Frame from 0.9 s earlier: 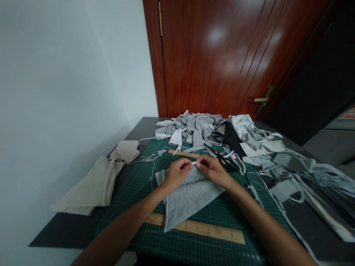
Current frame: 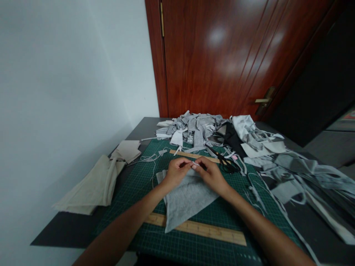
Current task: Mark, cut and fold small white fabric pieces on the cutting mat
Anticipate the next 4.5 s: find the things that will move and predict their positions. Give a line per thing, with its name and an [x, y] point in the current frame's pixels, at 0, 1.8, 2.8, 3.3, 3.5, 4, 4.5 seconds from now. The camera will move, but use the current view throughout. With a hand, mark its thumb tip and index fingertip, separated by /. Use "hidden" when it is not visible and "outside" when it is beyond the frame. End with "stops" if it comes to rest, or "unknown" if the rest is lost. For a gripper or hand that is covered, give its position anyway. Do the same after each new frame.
grey fabric piece: [187, 197] [207, 168] [199, 187] [199, 179] [201, 166] [201, 162] [199, 168]
left hand: [194, 163]/[193, 166] [181, 154]/[177, 154] [196, 167]/[195, 165] [185, 158]/[187, 155] [175, 150]/[175, 143] [167, 147]/[169, 147] [165, 149]/[162, 149]

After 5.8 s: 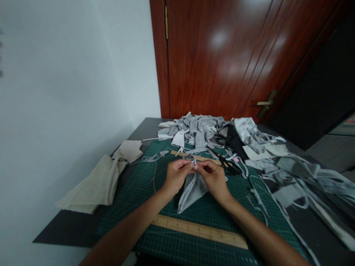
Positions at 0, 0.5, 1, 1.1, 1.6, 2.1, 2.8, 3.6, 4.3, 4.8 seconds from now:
grey fabric piece: [194, 188] [194, 190] [192, 192] [192, 192] [193, 192] [192, 193] [194, 181] [187, 179] [174, 162] [184, 173]
left hand: [196, 164]/[194, 164] [196, 165]/[195, 165] [196, 166]/[194, 167] [196, 165]/[194, 167] [197, 166]/[194, 167] [196, 166]/[194, 167] [192, 163]/[192, 163] [182, 159]/[187, 160] [166, 146]/[169, 145] [186, 164]/[191, 165]
right hand: [195, 166]/[194, 166] [193, 167]/[194, 165] [195, 167]/[193, 167] [195, 167]/[192, 167] [195, 167]/[194, 169] [195, 167]/[192, 167] [207, 162]/[206, 157] [200, 170]/[197, 167] [192, 176]/[187, 174] [196, 174]/[190, 171]

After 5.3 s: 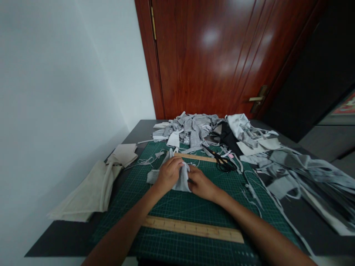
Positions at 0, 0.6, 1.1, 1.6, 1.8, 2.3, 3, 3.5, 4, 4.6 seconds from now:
grey fabric piece: [180, 177] [177, 171] [173, 174] [173, 176] [174, 175] [176, 180] [195, 162] [201, 170] [205, 172] [200, 169]
left hand: [180, 163]/[184, 164] [170, 156]/[174, 156] [167, 153]/[170, 154] [168, 154]/[171, 154] [167, 153]/[170, 154] [175, 158]/[179, 158] [176, 154]/[175, 151] [186, 166]/[189, 162] [204, 188]/[201, 168] [180, 163]/[185, 165]
right hand: [188, 183]/[181, 182] [188, 173]/[189, 175] [184, 178]/[188, 169] [185, 172]/[190, 173] [187, 170]/[192, 171] [187, 169]/[193, 159] [211, 155]/[209, 155] [223, 148]/[222, 149] [223, 144]/[222, 147] [218, 146]/[217, 150]

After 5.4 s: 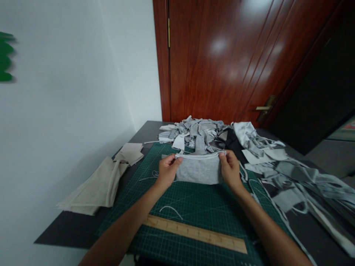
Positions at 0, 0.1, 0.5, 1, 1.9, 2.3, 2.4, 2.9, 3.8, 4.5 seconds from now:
grey fabric piece: [199, 168] [199, 168] [198, 169] [199, 173] [203, 180] [205, 179] [206, 179] [194, 174] [200, 175] [198, 179]
left hand: [182, 158]/[182, 160] [180, 157]/[181, 161] [180, 156]/[178, 158] [185, 162]/[181, 158] [207, 209]/[211, 183] [207, 218]/[210, 188] [208, 217]/[208, 188] [205, 205]/[201, 175] [206, 215]/[211, 182] [206, 217]/[212, 185]
right hand: [221, 153]/[220, 157] [221, 153]/[220, 157] [221, 154]/[218, 155] [217, 155]/[216, 159] [212, 165]/[209, 165] [213, 162]/[212, 164] [213, 163]/[211, 164] [206, 164]/[206, 163] [208, 165]/[208, 167] [204, 166]/[202, 164]

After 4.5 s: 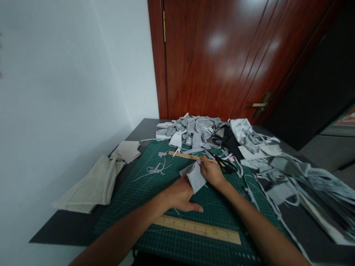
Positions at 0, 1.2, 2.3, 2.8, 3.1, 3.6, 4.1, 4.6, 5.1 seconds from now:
grey fabric piece: [195, 175] [192, 176] [192, 168] [297, 146] [299, 158] [294, 161] stops
small white fabric piece: [252, 152] [252, 152] [252, 152] [252, 152] [252, 152] [252, 152] [249, 150] [263, 146] [196, 159]
left hand: [202, 212]/[208, 181] [186, 173]/[185, 172] [185, 163]/[186, 163] [186, 169]/[183, 168] [184, 169]/[182, 165] [182, 165]/[181, 163] [181, 165]/[180, 162] [182, 164]/[180, 162] [189, 173]/[186, 153]
right hand: [200, 162]/[199, 161] [194, 170]/[200, 164] [199, 161]/[196, 162] [287, 152]/[308, 153] [284, 155]/[319, 158] [274, 150]/[296, 147] [248, 155]/[247, 157] [265, 149]/[262, 145] [216, 148]/[215, 153]

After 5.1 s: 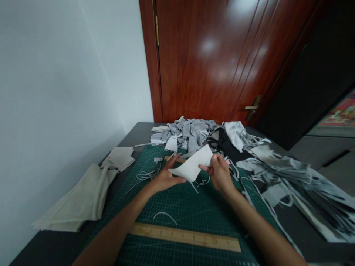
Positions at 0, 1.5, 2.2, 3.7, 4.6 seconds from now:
small white fabric piece: [194, 165] [189, 193] [182, 188] [186, 202] [186, 202]
wide wooden ruler: [184, 237] [184, 237] [181, 205] [186, 190] [192, 208]
left hand: [186, 179]/[182, 158] [182, 195]/[183, 184] [179, 178]/[180, 179] [208, 230]/[201, 222] [162, 173]/[161, 165]
right hand: [213, 153]/[212, 158] [191, 185]/[192, 187] [188, 215]/[189, 211] [190, 195]/[189, 191] [203, 218]/[196, 207]

